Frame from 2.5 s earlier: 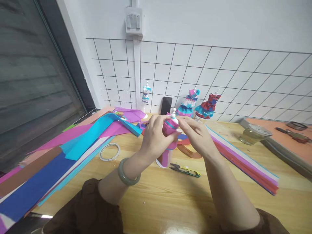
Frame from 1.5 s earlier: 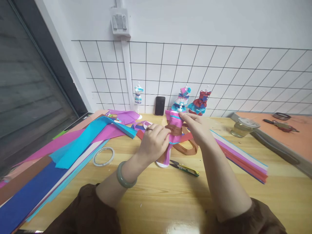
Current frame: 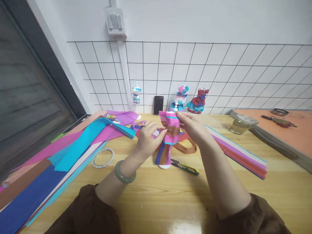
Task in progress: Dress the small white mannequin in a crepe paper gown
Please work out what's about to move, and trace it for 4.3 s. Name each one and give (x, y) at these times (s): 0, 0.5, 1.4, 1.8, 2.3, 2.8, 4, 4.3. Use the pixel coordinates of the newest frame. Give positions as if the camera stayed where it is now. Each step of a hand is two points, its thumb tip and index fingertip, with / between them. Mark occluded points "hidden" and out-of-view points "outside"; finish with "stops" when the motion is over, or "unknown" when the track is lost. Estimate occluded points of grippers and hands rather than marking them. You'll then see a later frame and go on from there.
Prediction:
small white mannequin in pink and brown paper gown: (170, 136) (169, 138) (167, 138) (167, 138) (166, 138) (165, 138) (162, 141) (162, 143)
left hand: (166, 130)/(166, 131) (170, 132)/(166, 131) (157, 123)/(156, 114) (159, 125)/(157, 114) (158, 123)/(155, 113) (161, 123)/(152, 113) (163, 130)/(158, 120) (140, 150)/(135, 139)
right hand: (177, 112)/(172, 119) (175, 113)/(171, 123) (171, 117)/(165, 123) (171, 116)/(166, 124) (171, 116)/(164, 123) (168, 117)/(166, 126) (171, 123)/(164, 132) (170, 126)/(170, 136)

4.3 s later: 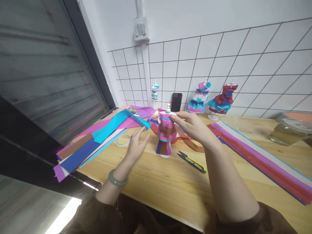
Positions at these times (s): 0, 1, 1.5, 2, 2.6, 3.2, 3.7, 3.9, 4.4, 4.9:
left hand: (149, 136)/(147, 128) (127, 154)/(125, 157) (133, 157)/(133, 160) (133, 158)/(135, 161) (128, 155)/(128, 152) (131, 161)/(137, 155) (133, 158)/(135, 159) (133, 158)/(135, 159) (131, 156)/(132, 158) (129, 155)/(132, 153)
right hand: (172, 116)/(173, 126) (161, 132)/(152, 131) (139, 169)/(132, 163) (130, 172)/(129, 171) (137, 148)/(138, 152) (142, 144)/(142, 147) (135, 153)/(138, 146) (135, 155)/(138, 146) (137, 152)/(139, 147) (134, 156)/(136, 154)

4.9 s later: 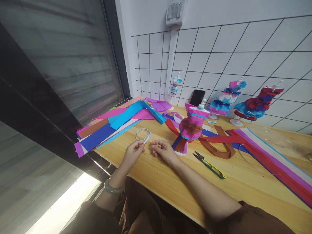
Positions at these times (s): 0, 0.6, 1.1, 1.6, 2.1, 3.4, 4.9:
yellow and black thread snips: (210, 166) (210, 166) (210, 166) (210, 166) (210, 166) (163, 157) (167, 150)
left hand: (145, 145)/(146, 144) (150, 150)/(151, 149) (150, 149)/(151, 147) (150, 149)/(152, 147) (147, 146)/(149, 147) (147, 146)/(147, 148) (150, 152)/(151, 152)
right hand: (151, 148)/(151, 145) (154, 141)/(156, 146) (157, 138)/(157, 145) (152, 144)/(152, 147) (154, 142)/(153, 146) (159, 155)/(157, 160) (157, 145)/(161, 151)

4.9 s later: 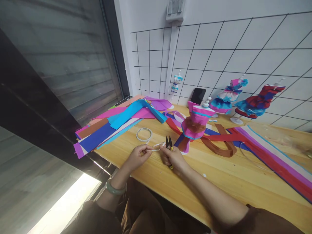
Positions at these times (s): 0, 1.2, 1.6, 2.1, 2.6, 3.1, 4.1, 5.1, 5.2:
yellow and black thread snips: (170, 150) (173, 151) (170, 153) (175, 150) (175, 149) (176, 148) (171, 153) (165, 155) (165, 156)
left hand: (152, 151)/(153, 152) (154, 157)/(155, 159) (159, 156)/(159, 156) (162, 147)/(165, 146) (164, 146)/(166, 146) (164, 145)/(164, 144) (157, 141)/(157, 144) (160, 145)/(156, 142) (161, 147)/(157, 143)
right hand: (160, 145)/(163, 151) (164, 145)/(171, 152) (160, 150)/(164, 158) (168, 143)/(169, 150) (167, 142)/(171, 151) (169, 141)/(172, 149) (165, 143)/(163, 152) (163, 143)/(158, 155) (164, 143)/(159, 154)

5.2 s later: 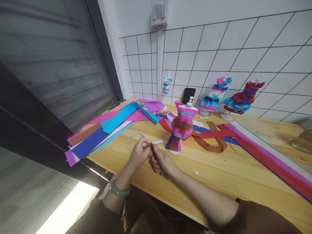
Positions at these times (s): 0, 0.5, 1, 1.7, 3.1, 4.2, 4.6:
white tape roll: (136, 140) (136, 140) (136, 140) (136, 140) (136, 141) (138, 128) (138, 128)
yellow and black thread snips: (156, 157) (157, 156) (157, 156) hidden (163, 165) stops
left hand: (152, 148)/(149, 145) (154, 150)/(151, 146) (154, 150)/(151, 146) (148, 143)/(142, 139) (134, 149)/(131, 132) (142, 131)/(141, 119) (144, 131)/(140, 120)

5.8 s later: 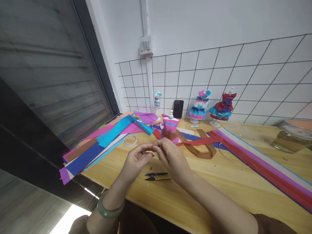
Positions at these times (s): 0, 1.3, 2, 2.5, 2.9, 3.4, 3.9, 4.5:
small white mannequin in pink and brown paper gown: (170, 132) (169, 138) (167, 142) (166, 144) (164, 144) (162, 144) stops
left hand: (154, 153)/(154, 148) (174, 133)/(164, 121) (165, 132)/(160, 121) (163, 135)/(160, 123) (161, 135)/(158, 124) (158, 133)/(157, 124) (158, 133)/(157, 125) (156, 135)/(157, 126)
right hand: (155, 147)/(153, 150) (186, 123)/(192, 108) (177, 127)/(188, 108) (171, 136)/(172, 121) (169, 136)/(170, 122) (168, 138)/(168, 124) (167, 138)/(167, 127) (168, 133)/(167, 137)

